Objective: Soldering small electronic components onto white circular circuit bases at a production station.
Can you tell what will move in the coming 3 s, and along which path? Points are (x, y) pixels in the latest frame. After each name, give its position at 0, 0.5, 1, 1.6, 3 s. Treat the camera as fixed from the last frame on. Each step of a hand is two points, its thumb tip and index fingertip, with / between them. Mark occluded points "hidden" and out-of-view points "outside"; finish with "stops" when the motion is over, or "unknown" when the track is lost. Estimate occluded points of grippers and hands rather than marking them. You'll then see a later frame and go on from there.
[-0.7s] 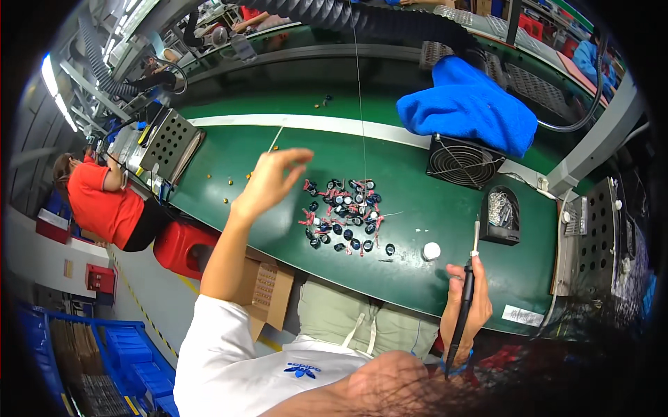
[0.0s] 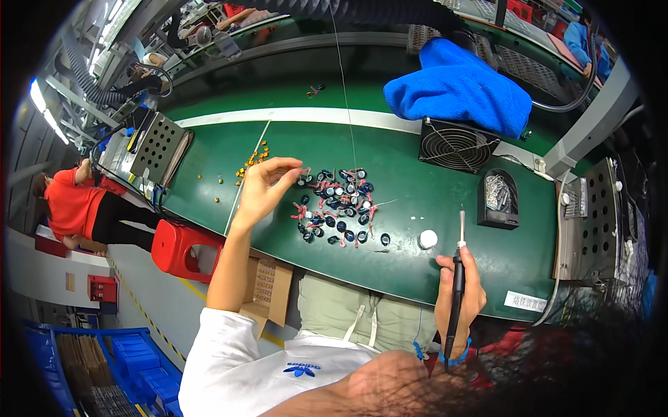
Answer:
black-handled soldering iron: (459, 273) (475, 271) (444, 261) (467, 263) (492, 271)
small round black component with red wires: (302, 180) (365, 206) (408, 243) (419, 242) hidden
left hand: (296, 173)/(300, 165) (348, 208)/(353, 193) (410, 228)/(414, 219) (262, 154)/(264, 144) (413, 249)/(418, 243)
right hand: (446, 269)/(464, 244) (454, 272)/(464, 253) (420, 267)/(425, 257) (429, 269)/(446, 251) (453, 273)/(480, 254)

